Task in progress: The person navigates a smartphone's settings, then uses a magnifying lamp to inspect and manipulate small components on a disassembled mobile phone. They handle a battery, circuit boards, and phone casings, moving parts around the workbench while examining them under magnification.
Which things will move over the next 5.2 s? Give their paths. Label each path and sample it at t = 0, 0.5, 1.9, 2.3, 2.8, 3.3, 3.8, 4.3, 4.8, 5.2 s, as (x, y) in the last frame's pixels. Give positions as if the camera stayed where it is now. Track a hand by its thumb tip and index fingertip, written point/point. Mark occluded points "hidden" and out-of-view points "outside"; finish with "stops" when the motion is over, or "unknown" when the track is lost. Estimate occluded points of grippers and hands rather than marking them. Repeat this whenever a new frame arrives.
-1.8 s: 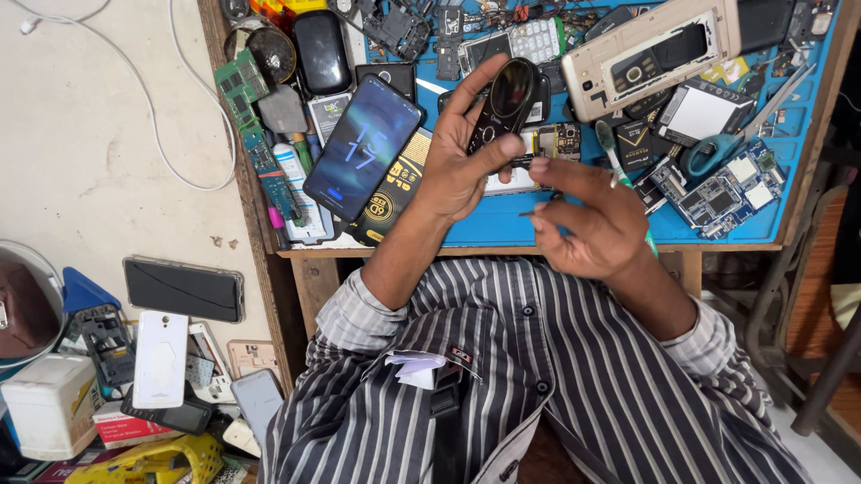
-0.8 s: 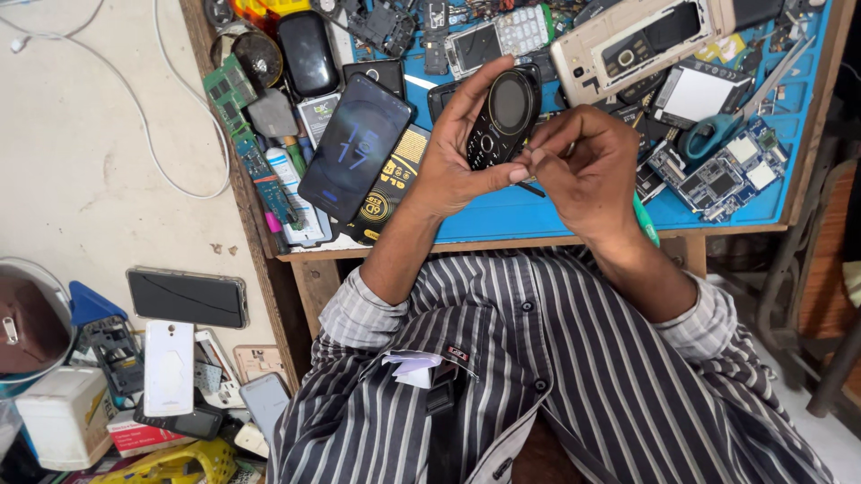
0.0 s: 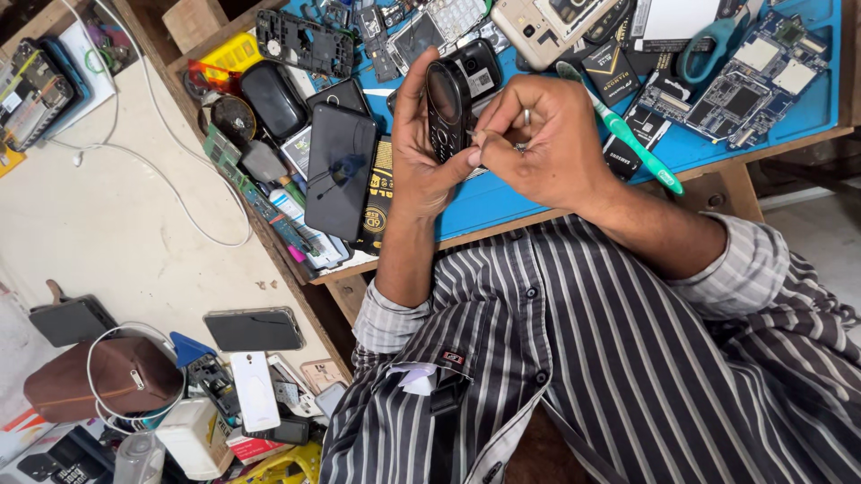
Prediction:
black oval keypad phone with round screen: (449, 110) (452, 115) (466, 107) (450, 141) (446, 145) (453, 145) (456, 145) (463, 148) (465, 151) (468, 153)
left hand: (487, 155)/(430, 58) (494, 152)/(433, 64) (452, 154)/(457, 60) (436, 142)/(480, 87) (426, 130)/(476, 98) (432, 128)/(481, 104) (434, 119)/(471, 150) (439, 124)/(488, 136) (447, 128)/(491, 144) (453, 125)/(485, 154)
right hand: (482, 139)/(495, 137) (488, 140)/(502, 140) (500, 111)/(512, 103) (483, 101)/(483, 102) (462, 122)/(451, 123) (480, 123)/(454, 130) (488, 121)/(458, 126) (496, 101)/(471, 110) (484, 130)/(464, 119) (486, 135)/(470, 122)

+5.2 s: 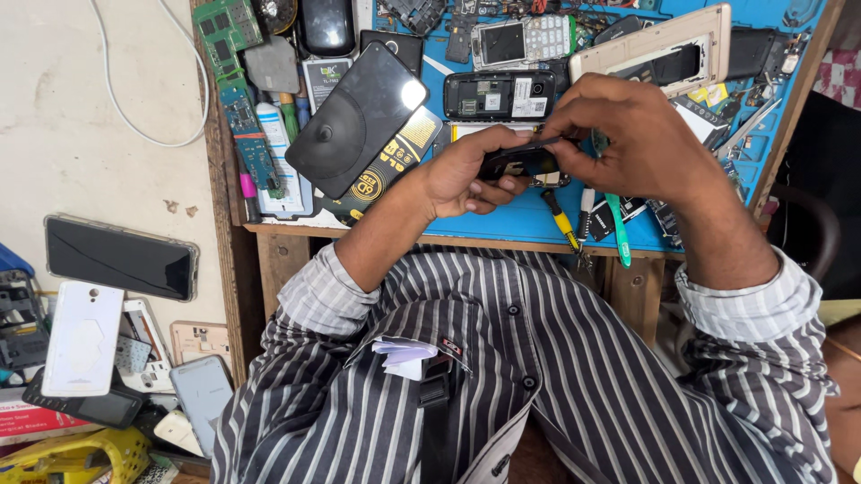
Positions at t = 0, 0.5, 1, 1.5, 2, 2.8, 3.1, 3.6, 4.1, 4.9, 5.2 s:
black oval keypad phone with round screen: (525, 159) (532, 156) (541, 154) (546, 157) (547, 155) (544, 137) (537, 136) (531, 140) (541, 146) (544, 152) (559, 153)
tiny white SIM card: hidden hidden hidden hidden (637, 43) outside outside outside outside outside outside
left hand: (521, 128)/(531, 168) (527, 123)/(536, 164) (530, 121)/(538, 163) (531, 124)/(549, 161) (531, 121)/(563, 163) (530, 112)/(583, 117) (525, 107)/(578, 103) (533, 109)/(570, 102) (554, 158)/(566, 103) (539, 177)/(553, 99) (546, 180)/(563, 109)
right hand: (556, 150)/(551, 132) (560, 150)/(558, 128) (563, 145)/(566, 122) (570, 145)/(570, 128) (651, 35)/(647, 44) outside outside outside outside outside outside

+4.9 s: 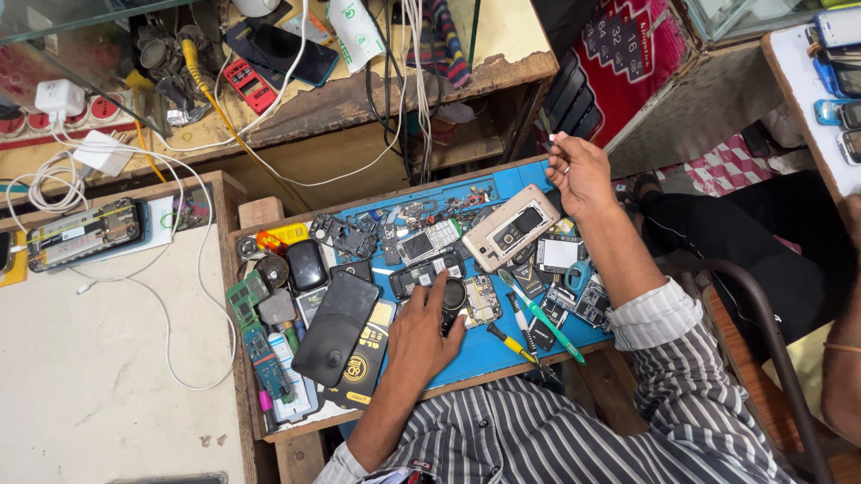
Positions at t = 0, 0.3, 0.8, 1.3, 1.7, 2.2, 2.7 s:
black oval keypad phone with round screen: (451, 302) (458, 299) (426, 320) stops
dark blue touchscreen smartphone: (335, 329) (335, 329) (335, 329) (342, 329) (342, 333) (312, 343) (373, 316)
tiny white SIM card: (553, 137) (536, 174) (483, 260) (492, 248) (465, 285) hidden hidden
left hand: (460, 320)/(441, 271) (464, 320)/(447, 274) (442, 323)/(413, 288) (358, 362)/(314, 323) (358, 360)/(312, 324) (324, 356)/(300, 319) (395, 335)/(355, 288)
right hand: (561, 132)/(558, 145) (545, 170)/(543, 174) (489, 253)/(490, 256) (496, 242)/(500, 240) (470, 281)/(470, 277) (456, 314)/(455, 305) (460, 369)/(459, 360)

